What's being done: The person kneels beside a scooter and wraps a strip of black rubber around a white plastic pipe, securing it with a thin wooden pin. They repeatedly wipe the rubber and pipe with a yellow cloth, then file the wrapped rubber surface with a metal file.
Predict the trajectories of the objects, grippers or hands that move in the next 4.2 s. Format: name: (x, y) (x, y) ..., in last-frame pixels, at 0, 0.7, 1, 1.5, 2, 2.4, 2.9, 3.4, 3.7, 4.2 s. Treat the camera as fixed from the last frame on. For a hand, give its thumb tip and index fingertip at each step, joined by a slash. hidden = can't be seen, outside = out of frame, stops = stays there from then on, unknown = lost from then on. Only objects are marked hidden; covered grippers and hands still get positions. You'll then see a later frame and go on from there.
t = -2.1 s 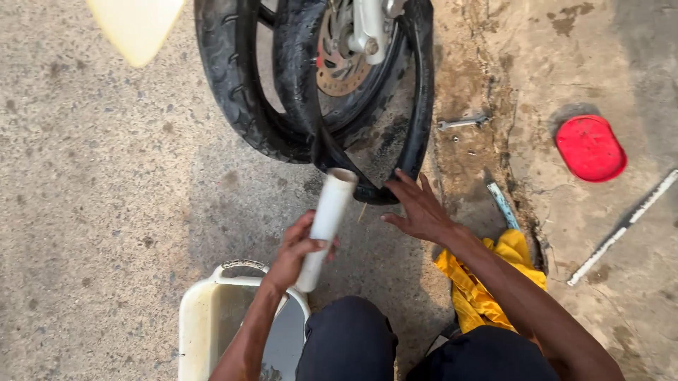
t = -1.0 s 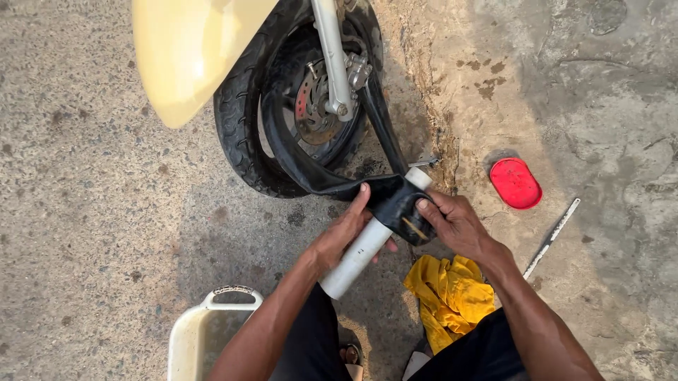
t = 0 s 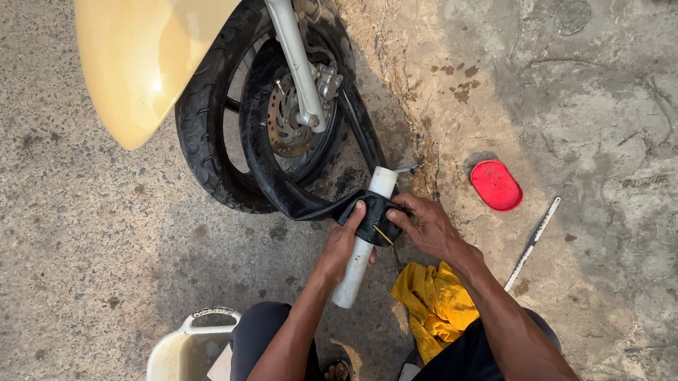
white plastic pipe: (362, 246) (357, 234) (361, 243) (357, 246) (365, 244) (365, 259) (358, 217) (356, 219) (342, 212) (360, 244)
black rubber inner tube: (371, 215) (368, 204) (369, 211) (365, 213) (374, 212) (378, 225) (352, 232) (351, 233) (342, 231) (376, 215)
left hand: (360, 203)/(375, 228) (346, 191)/(366, 217) (349, 198)/(372, 224) (348, 202)/(366, 226) (360, 204)/(375, 229) (363, 215)/(376, 243) (345, 225)/(339, 258) (336, 230)/(330, 268) (322, 223)/(320, 262) (356, 200)/(368, 230)
right hand: (388, 217)/(390, 209) (393, 206)/(387, 208) (394, 208)/(390, 210) (386, 219)/(384, 211) (394, 223)/(384, 208) (417, 223)/(403, 196) (303, 91)/(298, 77) (284, 60)/(286, 72) (336, 80)/(337, 90) (454, 308)/(456, 276)

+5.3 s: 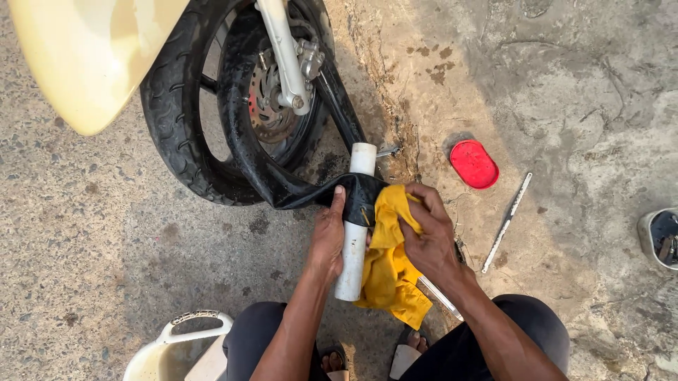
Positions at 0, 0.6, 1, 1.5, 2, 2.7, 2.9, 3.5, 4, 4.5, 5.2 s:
white plastic pipe: (356, 231) (360, 235) (346, 220) (306, 222) (345, 251) (354, 236) (348, 239) (348, 246) (346, 248) (339, 243) (349, 254)
black rubber inner tube: (358, 197) (366, 202) (385, 198) (350, 215) (369, 188) (366, 206) (359, 207) (349, 211) (349, 214) (343, 209) (354, 219)
yellow cloth: (394, 254) (403, 278) stops
left hand: (339, 189)/(358, 212) (351, 193)/(364, 223) (343, 195)/(360, 209) (286, 178)/(313, 204) (350, 223)/(340, 228) (352, 193)/(363, 212) (340, 191)/(338, 212) (331, 201)/(353, 220) (338, 212)/(355, 220) (332, 208)/(347, 214) (349, 220)/(360, 224)
right hand: (400, 220)/(395, 205) (395, 209)/(388, 189) (430, 184)/(426, 198) (391, 207)/(398, 220) (398, 182)/(391, 191) (385, 197)/(385, 202) (381, 215)/(378, 210) (373, 209)/(371, 204) (362, 216)/(347, 204) (368, 200)/(369, 209) (364, 221)/(342, 190)

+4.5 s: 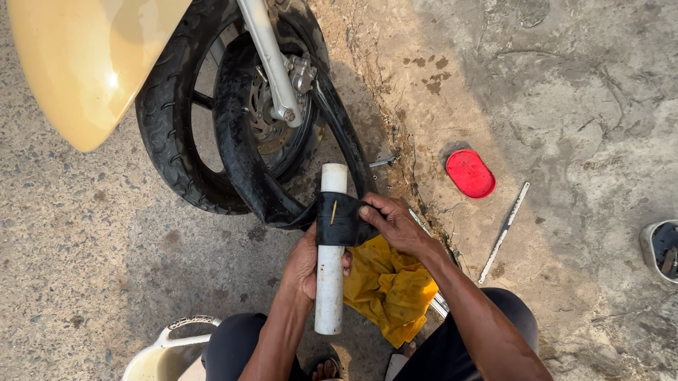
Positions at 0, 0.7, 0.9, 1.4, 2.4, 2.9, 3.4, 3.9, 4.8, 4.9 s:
white plastic pipe: (331, 252) (340, 263) (326, 258) (315, 270) (327, 234) (346, 234) (339, 179) (340, 173) (355, 176) (352, 175)
black rubber inner tube: (335, 218) (346, 228) (333, 225) (324, 238) (326, 204) (345, 205) (337, 201) (339, 195) (340, 202) (346, 198)
yellow cloth: (389, 289) (389, 289) (389, 289) (389, 289) (387, 279) (375, 266) (356, 268) (357, 254) (369, 246) (369, 244)
left hand: (324, 218)/(339, 223) (340, 230)/(352, 234) (329, 227)/(339, 232) (313, 241)/(327, 247) (307, 204)/(331, 214) (331, 206)/(348, 228) (326, 206)/(336, 232) (327, 203)/(340, 210) (342, 212)/(357, 232) (341, 211)/(354, 227)
right hand: (360, 210)/(361, 218) (355, 231)/(335, 200) (347, 229)/(324, 198) (334, 233)/(319, 213) (403, 305)/(387, 264) (392, 238)/(402, 206) (345, 257)/(336, 230) (340, 244)/(340, 209) (352, 221)/(357, 192) (351, 232)/(351, 206)

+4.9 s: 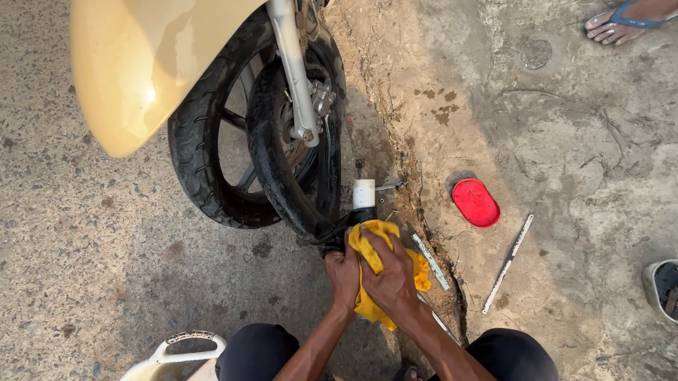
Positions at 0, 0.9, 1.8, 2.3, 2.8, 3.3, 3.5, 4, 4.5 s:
white plastic pipe: (363, 197) (370, 198) (356, 199) (354, 196) (353, 197) (359, 198) (361, 204) (340, 259) (340, 271)
black rubber inner tube: (356, 219) (347, 225) (325, 225) (324, 222) (320, 226) (351, 220) (352, 229) (339, 227) (343, 235)
yellow cloth: (381, 267) (382, 275) (383, 263) (384, 249) (378, 263) (371, 285) (370, 297) (419, 300) (386, 316)
left hand: (351, 232)/(363, 248) (349, 233)/(367, 261) (336, 227)/(347, 252) (337, 217)/(347, 225) (335, 226)/(347, 242) (336, 231)/(351, 243) (355, 237)/(355, 237) (324, 224)/(350, 223) (329, 236)/(353, 237)
right hand: (363, 254)/(363, 227) (363, 240)/(368, 213) (347, 245)/(351, 218) (351, 242)/(351, 218) (346, 246)/(349, 217) (352, 269)/(345, 237) (350, 288)/(340, 258) (423, 272)/(417, 243) (359, 226)/(354, 221)

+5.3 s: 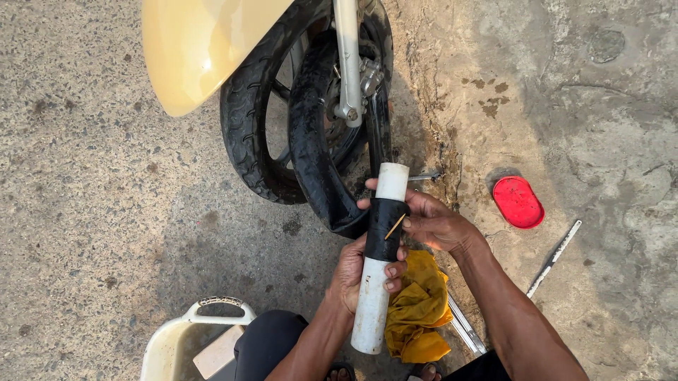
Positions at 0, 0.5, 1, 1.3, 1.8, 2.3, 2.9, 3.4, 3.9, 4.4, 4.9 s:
white plastic pipe: (378, 264) (376, 266) (375, 263) (373, 245) (378, 245) (382, 248) (384, 248) (390, 187) (380, 185) (386, 246) (379, 246)
black rubber inner tube: (385, 228) (381, 228) (380, 226) (376, 212) (379, 214) (381, 215) (380, 216) (371, 221) (379, 210) (384, 215) (378, 215)
yellow cloth: (417, 307) (417, 307) (417, 307) (411, 303) (439, 275) (424, 236) (408, 251) (404, 267) (395, 276) (418, 238) (403, 238)
left hand: (377, 230)/(396, 238) (365, 228)/(399, 240) (356, 215)/(397, 232) (355, 203)/(390, 218) (364, 205)/(390, 218) (364, 206)/(395, 217) (364, 209)/(388, 215) (387, 221)/(390, 212) (370, 210)/(378, 208) (371, 205)/(394, 219) (367, 206)/(388, 217)
right hand: (405, 227)/(377, 188) (398, 224)/(377, 207) (401, 230)/(383, 203) (429, 330)/(424, 289) (461, 251)/(446, 245) (413, 231)/(424, 199) (402, 260)/(394, 239) (398, 246)/(405, 212) (389, 281)/(386, 246) (408, 241)/(407, 222) (395, 245)/(391, 225)

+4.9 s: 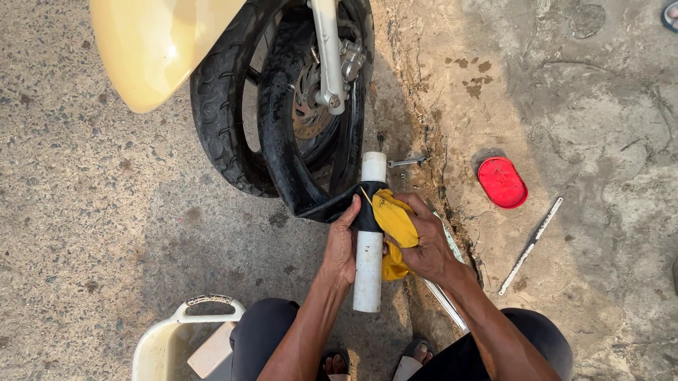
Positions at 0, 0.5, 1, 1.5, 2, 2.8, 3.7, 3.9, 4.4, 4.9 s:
white plastic pipe: (370, 236) (375, 233) (372, 225) (371, 221) (373, 231) (362, 227) (372, 232) (373, 232) (371, 225) (368, 221)
black rubber inner tube: (367, 204) (375, 202) (367, 194) (370, 196) (371, 192) (360, 196) (374, 202) (372, 203) (372, 191) (368, 194)
yellow cloth: (394, 228) (416, 232) (405, 249) (380, 254) (392, 229) (397, 248) (405, 221) (402, 222) (392, 232) (387, 253)
left hand: (355, 196)/(377, 205) (361, 194)/(383, 207) (356, 191)/(370, 197) (361, 196)/(366, 194) (363, 195)/(377, 200) (345, 187)/(371, 197) (364, 190)/(386, 208) (364, 190)/(386, 207) (359, 190)/(374, 199) (357, 194)/(357, 192)
right hand: (385, 234)/(381, 215) (407, 220)/(406, 211) (391, 241)/(388, 218) (384, 266)/(375, 243) (386, 242)/(380, 221) (389, 246)/(386, 235) (397, 227)/(392, 209) (396, 229)/(388, 212) (388, 241)/(379, 217) (378, 256)/(373, 226)

